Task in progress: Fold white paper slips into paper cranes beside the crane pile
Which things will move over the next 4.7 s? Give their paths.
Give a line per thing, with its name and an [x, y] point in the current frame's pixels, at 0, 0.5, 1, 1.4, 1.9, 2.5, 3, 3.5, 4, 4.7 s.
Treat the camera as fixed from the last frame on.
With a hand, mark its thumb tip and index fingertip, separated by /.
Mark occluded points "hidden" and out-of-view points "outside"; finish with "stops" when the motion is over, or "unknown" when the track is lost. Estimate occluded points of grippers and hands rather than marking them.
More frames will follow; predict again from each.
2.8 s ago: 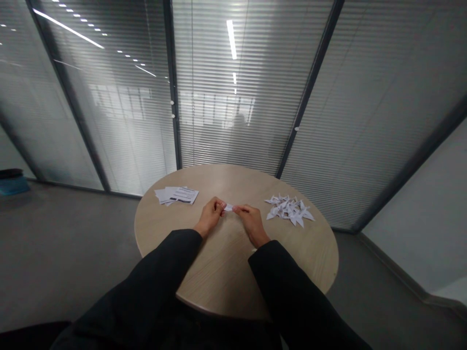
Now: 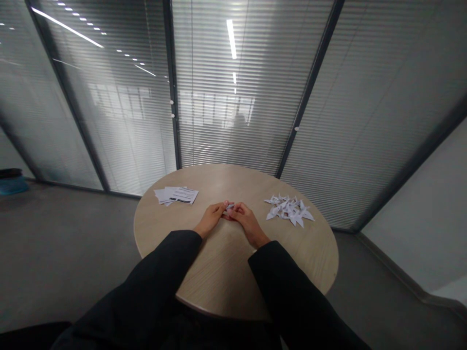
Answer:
left hand: [230, 202]/[234, 209] [229, 201]/[235, 210] [228, 200]/[235, 210] [225, 198]/[234, 206] [227, 199]/[231, 205] [226, 200]/[224, 207] [223, 196]/[222, 204] [225, 199]/[225, 205] [226, 203]/[229, 204] [226, 205]/[226, 212]
right hand: [228, 210]/[234, 213] [228, 209]/[233, 211] [231, 208]/[231, 210] [233, 207]/[233, 209] [237, 206]/[236, 209] [236, 206]/[236, 210] [241, 206]/[241, 208] [240, 205]/[241, 209] [239, 205]/[239, 209] [235, 208]/[234, 211]

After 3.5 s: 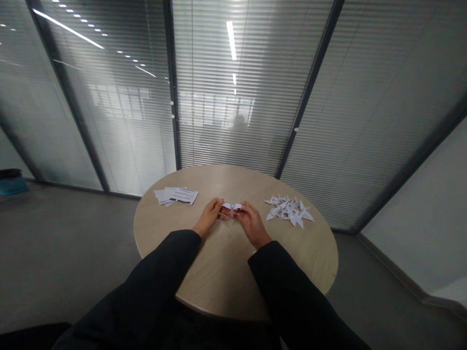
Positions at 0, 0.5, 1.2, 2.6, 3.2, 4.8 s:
white folded paper crane: [232, 207] [232, 207] [232, 209] [225, 220] [231, 216] [221, 217]
left hand: [226, 199]/[225, 206] [227, 204]/[229, 204] [227, 206]/[226, 212] [216, 195]/[219, 202] [233, 209]/[234, 208] [224, 205]/[220, 211]
right hand: [240, 206]/[241, 209] [239, 205]/[239, 210] [235, 209]/[234, 212] [222, 223]/[219, 225] [228, 215]/[226, 218] [220, 225]/[217, 227]

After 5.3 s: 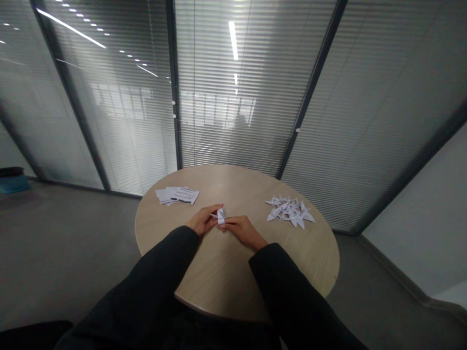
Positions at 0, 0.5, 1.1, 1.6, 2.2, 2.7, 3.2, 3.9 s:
white folded paper crane: [220, 217] [220, 217] [220, 217] [220, 219] [226, 206] [227, 206] [227, 212] [228, 217]
right hand: [220, 226]/[218, 228] [221, 225]/[218, 229] [220, 226]/[219, 227] [218, 231]/[218, 229] [223, 220]/[222, 218] [224, 218]/[223, 218] [235, 208]/[232, 204] [233, 212]/[231, 211]

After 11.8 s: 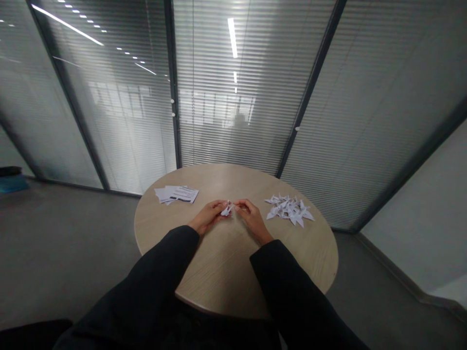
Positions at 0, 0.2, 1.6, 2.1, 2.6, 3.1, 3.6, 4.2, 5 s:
left hand: [230, 204]/[230, 205] [231, 205]/[231, 204] [232, 209]/[232, 205] [232, 210]/[232, 207] [234, 215]/[232, 216] [232, 215]/[231, 216] [232, 214]/[230, 216] [232, 210]/[231, 212] [228, 208]/[228, 208]
right hand: [236, 207]/[235, 205] [235, 208]/[235, 205] [234, 210]/[234, 206] [234, 210]/[234, 207] [233, 211]/[233, 210] [232, 213]/[233, 213] [232, 212]/[228, 212] [233, 209]/[230, 209] [233, 208]/[232, 209]

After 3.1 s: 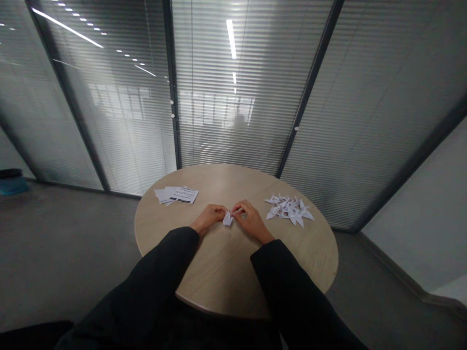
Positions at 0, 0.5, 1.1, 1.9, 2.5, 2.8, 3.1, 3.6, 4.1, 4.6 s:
left hand: [232, 215]/[231, 216] [232, 214]/[230, 216] [231, 211]/[231, 212] [228, 208]/[228, 208] [228, 208]/[228, 210] [229, 209]/[229, 211] [230, 209]/[230, 212] [230, 208]/[230, 211] [227, 209]/[229, 210] [232, 210]/[228, 205]

